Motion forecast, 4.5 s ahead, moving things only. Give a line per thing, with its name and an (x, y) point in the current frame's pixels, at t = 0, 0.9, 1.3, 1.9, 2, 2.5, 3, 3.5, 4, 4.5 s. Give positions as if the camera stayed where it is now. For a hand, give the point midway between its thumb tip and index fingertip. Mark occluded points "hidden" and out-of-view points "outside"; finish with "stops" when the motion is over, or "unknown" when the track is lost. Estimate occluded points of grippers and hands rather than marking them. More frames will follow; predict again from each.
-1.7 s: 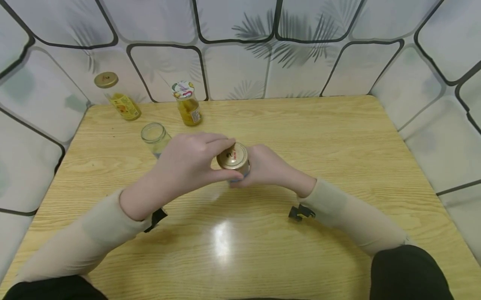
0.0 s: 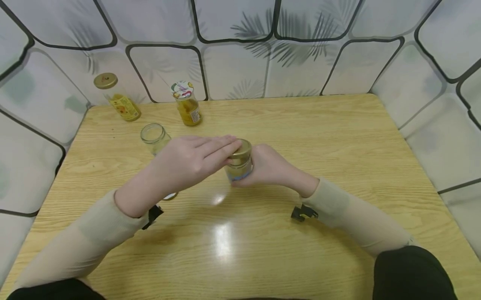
glass jar with blue label: (239, 165) (239, 163) (240, 162) (241, 160) (241, 160) (243, 157) stops
small gold lid with white underside: (238, 149) (218, 137) (215, 140) (211, 146) (211, 147) (211, 156) (212, 169) (213, 176) (214, 182) (218, 188)
left hand: (236, 152) (216, 129) (214, 130) (210, 132) (210, 134) (212, 145) (216, 160) (217, 168) (219, 174) (219, 179)

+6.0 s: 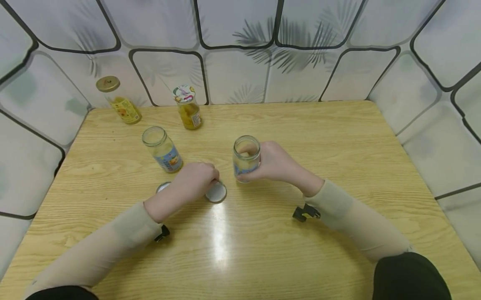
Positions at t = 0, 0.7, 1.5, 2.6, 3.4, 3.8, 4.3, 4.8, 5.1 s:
glass jar with blue label: (247, 158) (243, 149) (239, 140) (226, 138) (219, 143) stops
right hand: (238, 169) (235, 160) (230, 150) (220, 147) (213, 151) (213, 151) (211, 154) stops

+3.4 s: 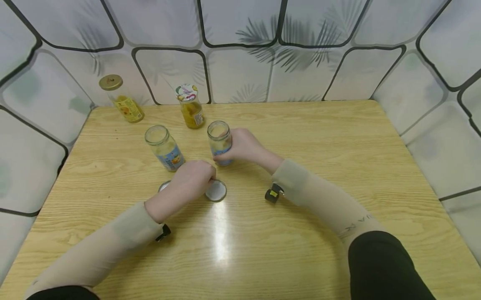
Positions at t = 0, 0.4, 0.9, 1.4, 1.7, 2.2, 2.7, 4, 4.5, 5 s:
left hand: (212, 183) (212, 182) (212, 183) (212, 183) (213, 184) (213, 185) (213, 184) (211, 170) (203, 137) (157, 81)

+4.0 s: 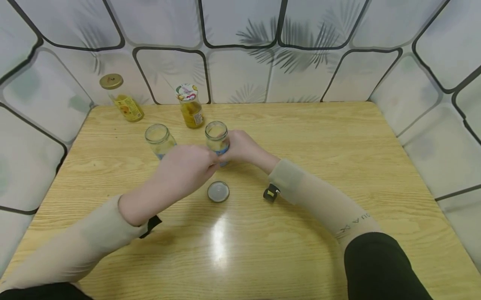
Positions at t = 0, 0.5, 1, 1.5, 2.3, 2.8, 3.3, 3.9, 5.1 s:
left hand: (211, 168) (203, 136) (159, 80) (105, 64) (108, 91) (126, 98) (132, 107) stops

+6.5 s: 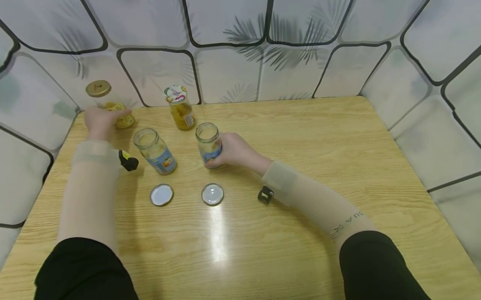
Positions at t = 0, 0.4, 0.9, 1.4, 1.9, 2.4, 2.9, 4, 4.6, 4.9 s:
glass jar with blue label: (210, 145) (209, 145) (208, 145) (207, 145) (206, 145) (206, 145) (206, 146) (203, 131) stops
glass jar with yellow label: (113, 107) (115, 107) (110, 101) (99, 68) (128, 60) (151, 67) (171, 80) (200, 112) (210, 125) (213, 131)
large gold lid with red print: (98, 88) (99, 88) (93, 78) (71, 30) (107, 18) (132, 26) (157, 43) (194, 79) (207, 94) (211, 101)
left hand: (117, 108) (119, 108) (121, 100) (112, 72) (142, 69) (167, 76) (186, 94) (211, 124) (220, 130) (222, 137)

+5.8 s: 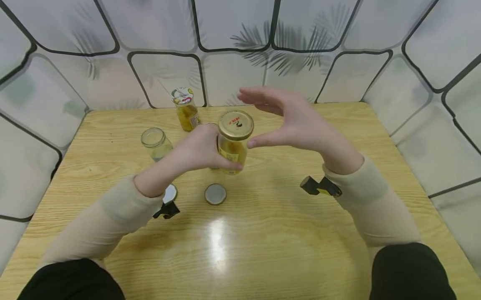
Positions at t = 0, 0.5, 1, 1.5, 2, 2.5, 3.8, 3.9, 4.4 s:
glass jar with yellow label: (233, 149) (235, 152) (238, 155) (238, 157) (238, 161) (240, 160) (237, 156) stops
large gold lid with red print: (236, 124) (239, 129) (241, 132) (240, 134) (240, 141) (242, 138) (237, 133) stops
left hand: (239, 157) (240, 163) (238, 168) (244, 163) (246, 161) (247, 163) (247, 156) stops
right hand: (244, 120) (234, 132) (232, 133) (233, 139) (234, 148) (234, 142) (241, 141) (240, 141) (232, 138)

